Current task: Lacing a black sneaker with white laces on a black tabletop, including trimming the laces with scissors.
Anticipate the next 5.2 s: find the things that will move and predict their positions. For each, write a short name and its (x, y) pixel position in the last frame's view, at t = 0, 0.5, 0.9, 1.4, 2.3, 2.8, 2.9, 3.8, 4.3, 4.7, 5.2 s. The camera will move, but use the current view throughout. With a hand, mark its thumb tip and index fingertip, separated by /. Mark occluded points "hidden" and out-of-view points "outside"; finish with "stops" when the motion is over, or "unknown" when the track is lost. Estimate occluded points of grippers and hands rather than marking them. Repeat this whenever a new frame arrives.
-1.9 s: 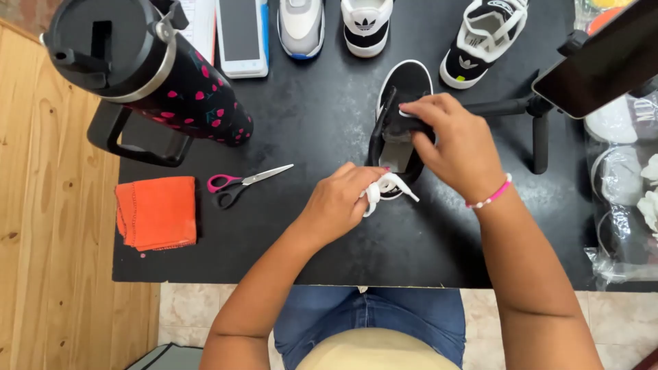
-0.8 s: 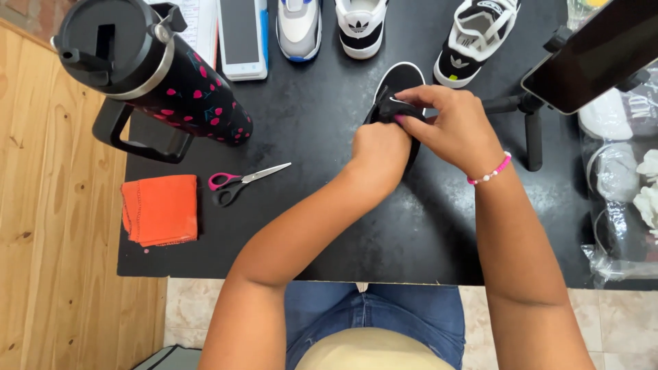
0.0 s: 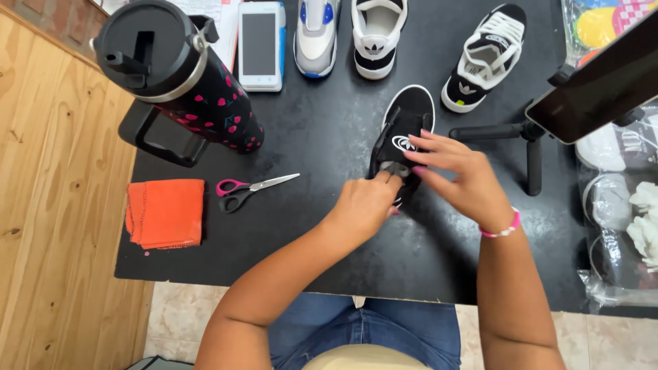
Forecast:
black sneaker without laces: (402, 144) (431, 70) (450, 19) (443, 36) stops
black sneaker with white laces: (485, 58) (485, 58) (485, 58) (485, 58) (485, 58) (485, 58) (485, 58) (485, 58) (487, 56) (405, 180) (404, 235)
white shoelace threaded in sneaker: (499, 36) (499, 36) (499, 36) (499, 36) (499, 36) (499, 36) (499, 36) (499, 36) (505, 33) (409, 162) (406, 236)
left hand: (392, 212)/(394, 188) (411, 156)/(409, 137) (425, 73)/(432, 61) (478, 215)/(487, 186) (475, 198)/(458, 150) (434, 255)/(428, 201) (453, 325)/(470, 281) (406, 128)/(433, 83) (464, 107)/(471, 100) (412, 238)/(408, 239) (340, 225)/(340, 226)
right hand: (418, 170)/(406, 156) (468, 136)/(476, 137) (481, 131)/(486, 149) (524, 138)/(532, 144) (532, 128)/(538, 132) (552, 127)/(559, 140) (544, 129)/(555, 140) (516, 135)/(478, 119) (505, 129)/(488, 135) (410, 212)/(439, 210) (415, 192)/(397, 175)

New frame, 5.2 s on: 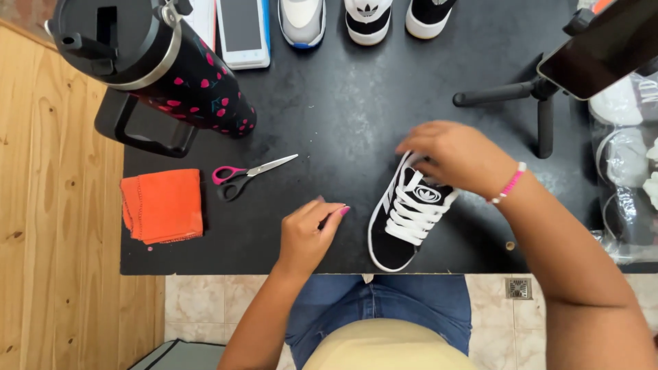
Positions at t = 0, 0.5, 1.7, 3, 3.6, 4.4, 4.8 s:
left hand: (343, 208)/(343, 210) (428, 201)/(401, 180) (342, 177)/(347, 173) (416, 183)/(419, 180) (313, 150)/(304, 172) (304, 176)/(297, 163) (326, 191)/(320, 197)
right hand: (418, 167)/(398, 150) (434, 201)/(429, 184) (451, 183)/(452, 194) (410, 205)/(422, 192) (409, 210)/(422, 193) (431, 192)/(429, 191) (433, 185)/(433, 186)

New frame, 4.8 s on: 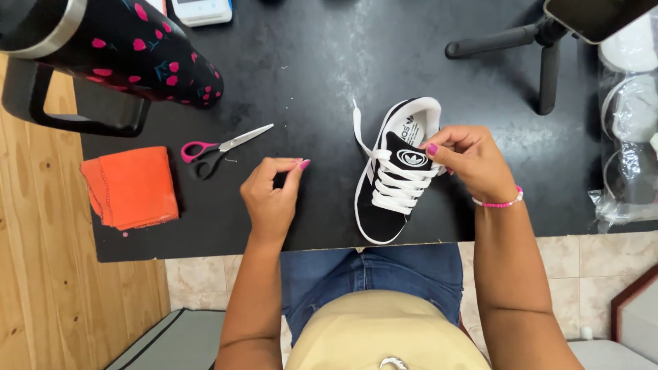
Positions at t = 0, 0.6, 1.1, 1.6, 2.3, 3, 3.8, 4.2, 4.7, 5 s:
black sneaker with white laces: (398, 171) (397, 173) (396, 172) (398, 173) (402, 204) (411, 184) (390, 190) (375, 184) (397, 113) (394, 143)
white shoelace threaded in sneaker: (399, 185) (399, 185) (399, 185) (386, 202) (350, 172) (358, 169) (342, 175) (331, 176) (353, 141) (384, 163)
left hand: (305, 161)/(298, 168) (252, 151)/(247, 131) (394, 218)/(361, 146) (394, 227)/(365, 157) (369, 184)/(349, 165) (371, 181)/(354, 145) (368, 193)/(341, 154) (359, 184)/(334, 148) (381, 167)/(342, 106) (390, 188)/(359, 128)
right hand: (423, 147)/(422, 148) (544, 112)/(517, 141) (418, 167)/(416, 147) (401, 197)/(403, 182) (422, 235)/(423, 246) (408, 221)/(395, 228) (395, 243)/(371, 227) (387, 243)/(360, 224) (399, 177)/(390, 160) (389, 148)/(409, 129)

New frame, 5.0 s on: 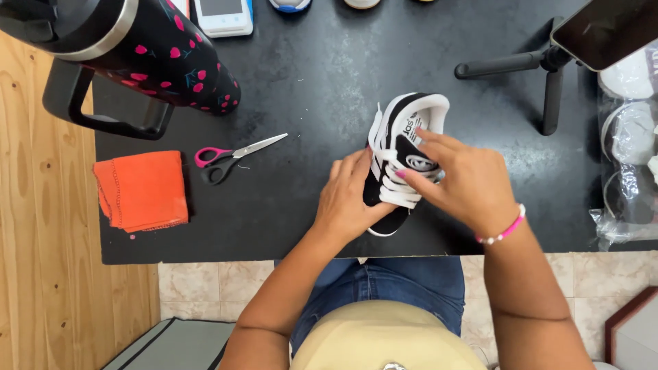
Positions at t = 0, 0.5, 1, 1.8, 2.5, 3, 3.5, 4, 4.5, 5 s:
white shoelace threaded in sneaker: (397, 182) (397, 176) (404, 173) (408, 171) stops
left hand: (400, 206)/(372, 147) (386, 203)/(374, 157) (389, 186)/(380, 134) (400, 190)/(386, 142) (401, 191)/(388, 142) (384, 154)/(385, 115) (364, 144)/(380, 108) (421, 110)/(466, 95) (383, 146)/(395, 132) (402, 161)/(404, 151)
right hand: (404, 168)/(423, 150) (407, 187)/(420, 146) (420, 158)/(424, 126) (445, 149)/(407, 135) (441, 145)/(414, 134) (456, 136)/(439, 126) (495, 148)/(511, 124) (428, 191)/(433, 185) (459, 100)/(451, 94) (392, 195)/(411, 130)

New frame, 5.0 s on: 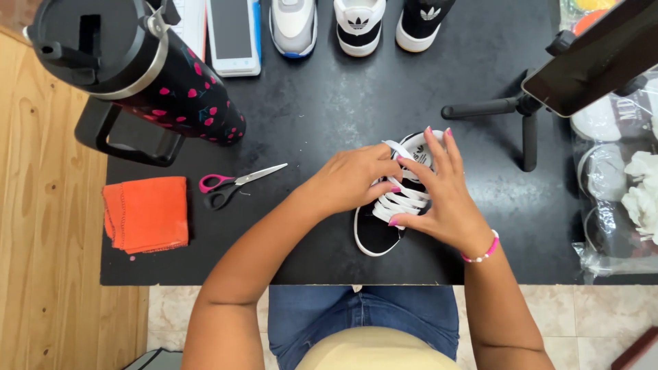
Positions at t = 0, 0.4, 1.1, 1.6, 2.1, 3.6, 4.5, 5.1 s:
white shoelace threaded in sneaker: (401, 197) (397, 195) (395, 192) (391, 190) (380, 193) (407, 204) (410, 210) (412, 203)
left hand: (393, 187)/(395, 178) (388, 186)/(380, 183) (383, 175)/(378, 181) (369, 157)/(364, 171) (330, 171)/(320, 189) (416, 207)/(394, 155) (417, 211)/(390, 159) (415, 225)/(377, 155)
right hand: (384, 219)/(401, 159) (376, 210)/(394, 156) (376, 208)/(395, 153) (378, 206)/(396, 152) (376, 207)/(397, 152) (431, 230)/(431, 228) (446, 195)/(441, 203) (485, 247)/(482, 259)

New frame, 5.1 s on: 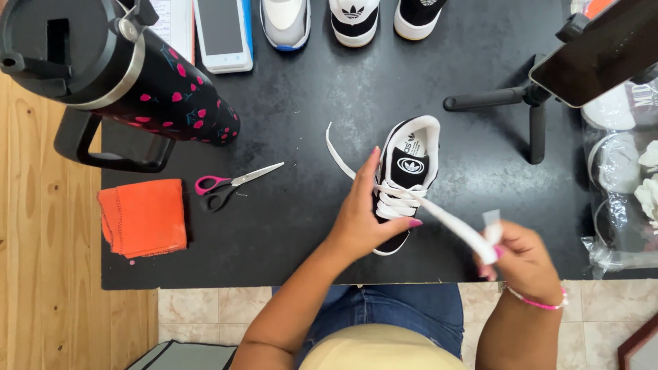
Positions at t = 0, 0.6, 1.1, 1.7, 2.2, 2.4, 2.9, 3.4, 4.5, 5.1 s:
white shoelace threaded in sneaker: (413, 200) (397, 196) (402, 188) (395, 196) (391, 196) (387, 197) (385, 204) (381, 204) (394, 198) (395, 159)
left hand: (416, 224)/(376, 152) (376, 178)/(377, 150) (369, 149)/(377, 132) (388, 190)/(385, 190) (383, 221)/(377, 222) (365, 179)/(352, 183) (373, 222)/(371, 226) (367, 202)/(358, 215) (339, 189)/(330, 176) (428, 196)/(420, 185)
right hand: (489, 247)/(487, 258) (427, 218)/(419, 215) (440, 129)/(437, 91) (375, 222)/(384, 159) (380, 220)/(379, 158) (375, 225)/(379, 159) (380, 222)/(380, 157) (377, 221)/(382, 156) (423, 214)/(450, 156) (390, 229)/(432, 163)

